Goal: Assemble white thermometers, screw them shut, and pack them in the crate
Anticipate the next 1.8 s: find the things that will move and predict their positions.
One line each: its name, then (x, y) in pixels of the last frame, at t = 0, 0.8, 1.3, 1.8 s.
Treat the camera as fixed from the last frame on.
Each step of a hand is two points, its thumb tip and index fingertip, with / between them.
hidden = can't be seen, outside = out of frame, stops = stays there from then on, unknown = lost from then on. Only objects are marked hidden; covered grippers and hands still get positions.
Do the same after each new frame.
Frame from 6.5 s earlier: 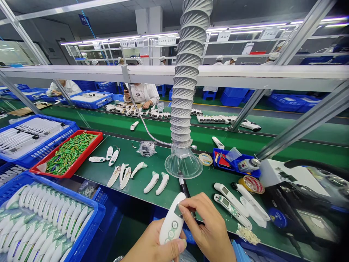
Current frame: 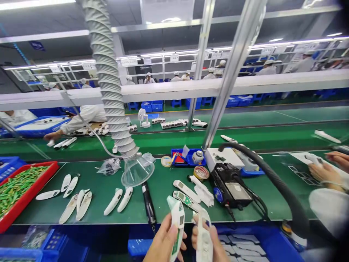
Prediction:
white thermometer front cover with buttons: (204, 239) (112, 226) (117, 252) hidden
white thermometer with green tip: (176, 227) (110, 223) (116, 248) (118, 248)
left hand: (174, 220)/(180, 214) (109, 237)/(116, 206) outside/(132, 232) unknown
right hand: (210, 225)/(197, 219) (104, 225)/(114, 209) (125, 199)/(110, 207) (135, 196)/(117, 214)

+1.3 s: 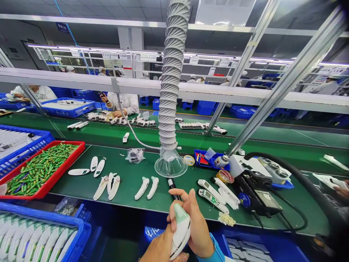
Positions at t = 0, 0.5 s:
white thermometer with green tip: (179, 230) (188, 230)
right hand: (192, 188)/(170, 193) (195, 186)/(177, 200)

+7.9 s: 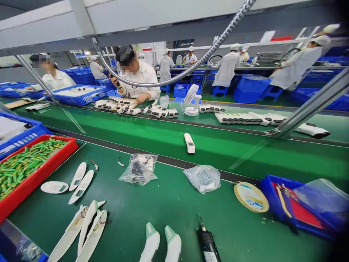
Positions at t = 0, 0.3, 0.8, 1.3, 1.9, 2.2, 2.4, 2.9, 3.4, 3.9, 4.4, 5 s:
black electric screwdriver: (208, 246) (208, 246) (208, 246) (208, 246) outside outside (260, 227) (247, 220) outside outside outside outside

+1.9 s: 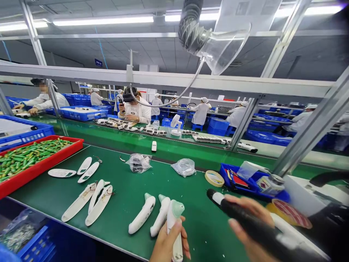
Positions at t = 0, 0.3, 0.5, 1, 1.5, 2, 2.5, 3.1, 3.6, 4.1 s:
white thermometer with green tip: (175, 229) (177, 226) (177, 224) (176, 225) (176, 223) (176, 222) (178, 222) (176, 220) (176, 220) (179, 220)
black electric screwdriver: (256, 227) (237, 195) (218, 189) (211, 187) (271, 249) (276, 259) (274, 252) outside outside outside
left hand: (179, 216)/(182, 217) (180, 209)/(185, 216) (185, 215)/(184, 217) (184, 216)/(183, 218) (185, 216)/(181, 215) (187, 220)/(179, 213) (188, 215)/(184, 215) stops
right hand: (227, 208)/(232, 195) (218, 179)/(225, 175) (202, 178)/(208, 175) (200, 177)/(205, 174) (264, 228)/(256, 217) (269, 236)/(259, 225) (260, 225)/(254, 218) (252, 258)/(242, 233) (236, 249)/(234, 240) (254, 251)/(243, 237)

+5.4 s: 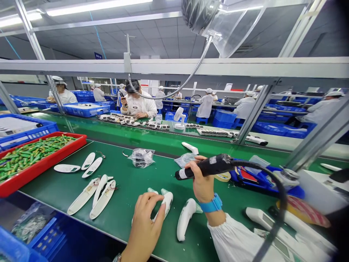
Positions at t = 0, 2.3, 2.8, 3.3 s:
white thermometer with green tip: (165, 203) (160, 198) (162, 209) (161, 213)
black electric screwdriver: (206, 167) hidden hidden (239, 261)
left hand: (162, 204)/(165, 199) (160, 201)/(160, 190) (167, 210)/(169, 198) (167, 212)/(169, 209)

